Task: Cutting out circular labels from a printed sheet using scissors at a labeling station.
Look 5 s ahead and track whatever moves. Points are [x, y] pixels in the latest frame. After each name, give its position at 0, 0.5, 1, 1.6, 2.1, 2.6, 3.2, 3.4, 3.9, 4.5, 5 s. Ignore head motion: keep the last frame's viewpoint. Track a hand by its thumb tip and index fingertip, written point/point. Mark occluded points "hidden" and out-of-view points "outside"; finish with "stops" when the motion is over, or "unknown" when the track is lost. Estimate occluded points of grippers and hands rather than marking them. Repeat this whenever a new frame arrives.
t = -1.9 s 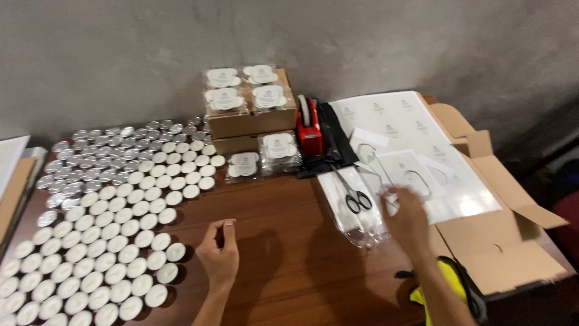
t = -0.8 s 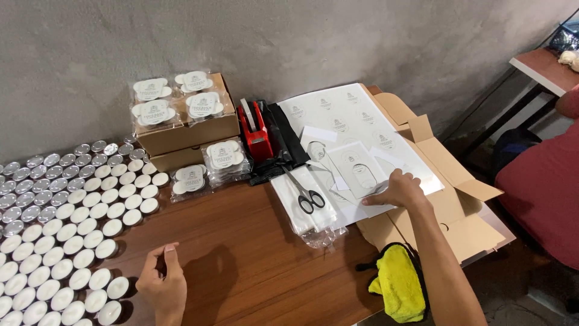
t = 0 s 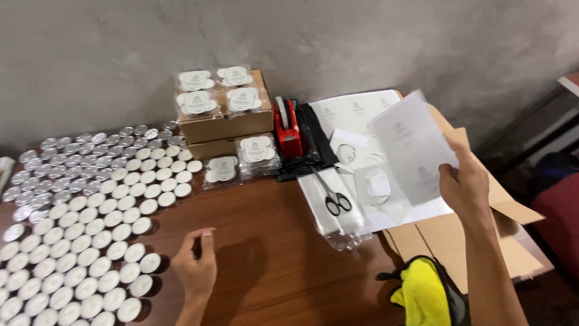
black-handled scissors: [332, 197] hidden hidden [338, 201] [306, 218] [269, 241] [268, 242] [272, 241] [270, 240] stops
printed label sheet: [414, 149] [272, 226] [246, 218] [228, 207] [215, 201] [212, 199] [227, 203] [228, 204] [232, 204] [237, 206] [240, 208]
left hand: [206, 233]/[211, 230] [217, 255]/[238, 224] [222, 233]/[225, 222] [205, 230]/[210, 219] [195, 229]/[202, 219] [191, 227]/[199, 217] [207, 229]/[218, 226] [209, 230]/[217, 219] [212, 230]/[222, 229] [217, 233]/[224, 225] [221, 233]/[230, 230]
right hand: [450, 169]/[445, 140] [295, 198]/[274, 190] [287, 180]/[279, 160] [344, 209]/[353, 216] [302, 237]/[304, 232] [268, 260]/[276, 263] [268, 258]/[275, 262] [273, 259]/[278, 261] [270, 260]/[280, 262] [269, 257]/[280, 261] [268, 254]/[281, 258]

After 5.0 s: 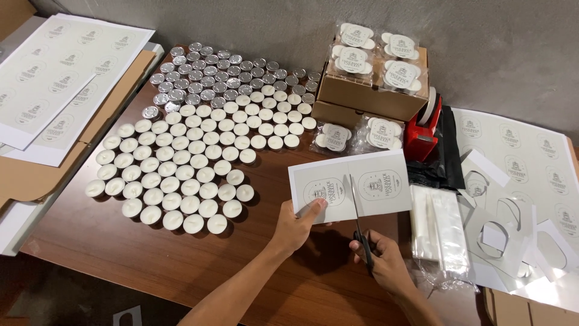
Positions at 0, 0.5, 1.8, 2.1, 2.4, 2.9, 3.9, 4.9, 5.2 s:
black-handled scissors: [359, 226] [360, 223] [366, 218] [367, 219] [369, 219] [353, 227] [339, 238] stops
printed label sheet: [349, 186] [350, 190] [333, 199] [306, 179] [309, 187] [310, 196] stops
left hand: [323, 201]/[328, 201] [329, 205]/[333, 203] [332, 209]/[336, 205] [310, 188]/[313, 185] [304, 196]/[308, 190] [298, 194]/[280, 183] [293, 202]/[280, 183] stops
right hand: [350, 242]/[360, 252] [351, 239]/[361, 250] [355, 230]/[359, 240] [363, 239]/[361, 238] [370, 239]/[374, 238] [364, 250]/[365, 242] [354, 215]/[393, 209] [350, 225]/[394, 199] [349, 226]/[386, 199]

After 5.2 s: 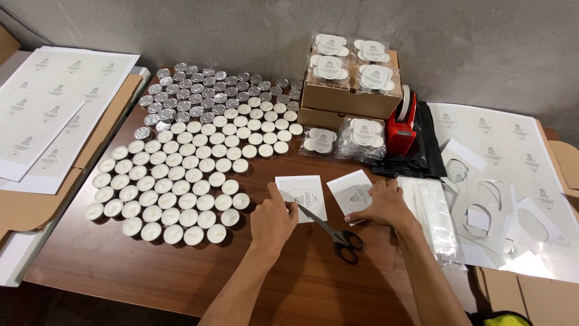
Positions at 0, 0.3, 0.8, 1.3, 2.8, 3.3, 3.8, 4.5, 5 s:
black-handled scissors: [334, 235] [334, 235] [334, 235] [334, 235] [365, 223] [372, 189] [370, 194] [373, 201] [369, 205]
printed label sheet: [301, 198] [301, 198] [301, 198] [301, 198] [301, 198] [317, 212] [313, 218] [323, 195] [309, 185]
single-label paper piece: [353, 195] [353, 194] [353, 193] [472, 195] [507, 221] stops
left hand: [291, 206]/[270, 186] [292, 206]/[270, 185] [292, 205]/[270, 185] [288, 201]/[269, 189] [297, 195]/[276, 181] [324, 220]/[299, 183] [306, 217]/[290, 176] [327, 209]/[314, 191] [320, 201]/[318, 196]
right hand: [343, 223]/[375, 194] [344, 223]/[375, 184] [346, 220]/[374, 182] [487, 202]/[504, 186] [372, 240]/[369, 235] [353, 205]/[364, 207] [351, 209]/[362, 207] [346, 210]/[355, 210] [352, 215]/[361, 215]

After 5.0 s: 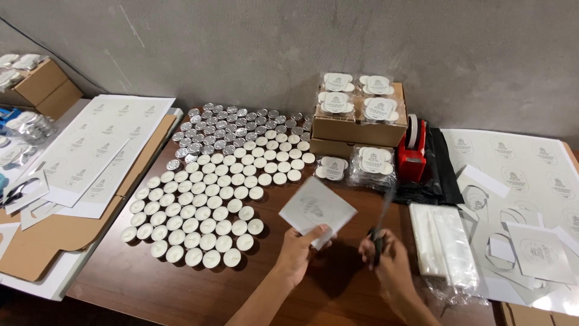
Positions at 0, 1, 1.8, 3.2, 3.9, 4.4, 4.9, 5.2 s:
black-handled scissors: [378, 231] [344, 256] stops
printed label sheet: [317, 211] [309, 214] [318, 219] [322, 223] [320, 222] stops
left hand: [328, 226]/[327, 222] [325, 227]/[312, 206] [333, 233]/[323, 214] [336, 240]/[330, 220] [331, 242]/[326, 219] [327, 229]/[325, 217] [325, 232]/[325, 221] [324, 234]/[324, 220]
right hand: [363, 241]/[372, 241] [334, 271]/[348, 279] [336, 266]/[343, 276] [337, 264]/[346, 279] [338, 269]/[347, 277] [336, 269]/[348, 277] [337, 269]/[350, 281] [339, 272]/[352, 283]

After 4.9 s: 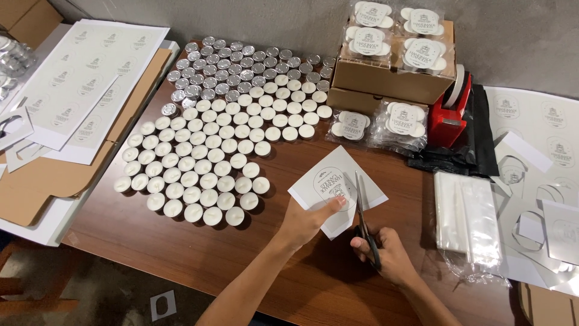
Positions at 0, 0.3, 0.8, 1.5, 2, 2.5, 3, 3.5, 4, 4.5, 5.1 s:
black-handled scissors: [362, 222] [362, 223] [361, 224] [364, 220] [374, 212] stops
printed label sheet: [337, 191] [335, 192] [331, 194] [339, 188] [353, 177] [351, 177] [351, 178] [352, 180] [352, 183] [354, 185] [354, 188]
left hand: [344, 200]/[343, 187] [342, 203]/[342, 186] [340, 204]/[338, 184] [346, 200]/[347, 181] [351, 179]/[348, 167] [356, 187]/[357, 177] [357, 188]/[359, 187] [357, 191]/[360, 188] [360, 195]/[362, 190] [362, 198]/[363, 193] [361, 200]/[361, 193]
right hand: [350, 238]/[363, 250] [352, 242]/[363, 253] [353, 244]/[365, 258] [354, 239]/[370, 256] [360, 224]/[375, 236] [358, 225]/[371, 237] [358, 228]/[364, 235] [358, 230]/[370, 239] [359, 228]/[363, 235] [359, 229]/[352, 227] [360, 228]/[356, 228]

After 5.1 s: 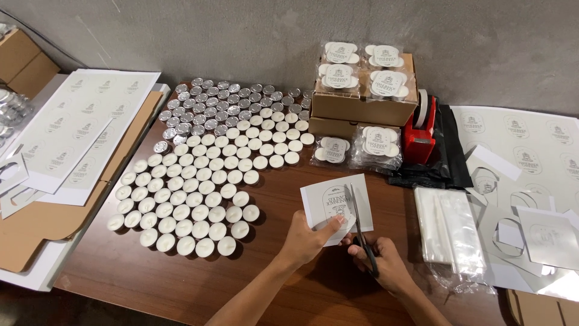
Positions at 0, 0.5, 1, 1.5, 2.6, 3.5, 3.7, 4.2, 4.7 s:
left hand: [342, 219]/[343, 213] [344, 222]/[346, 216] [346, 224]/[347, 219] [345, 227]/[347, 225] [345, 228]/[347, 223] [342, 229]/[344, 230] [341, 231]/[343, 228] [339, 231]/[340, 230] [356, 251]/[353, 234]
right hand: [347, 247]/[343, 248] [350, 246]/[344, 249] [351, 246]/[345, 251] [353, 249]/[351, 250] [353, 251]/[358, 257] [358, 250]/[376, 262] [361, 252]/[377, 261] [360, 252]/[381, 260] [349, 252]/[356, 265]

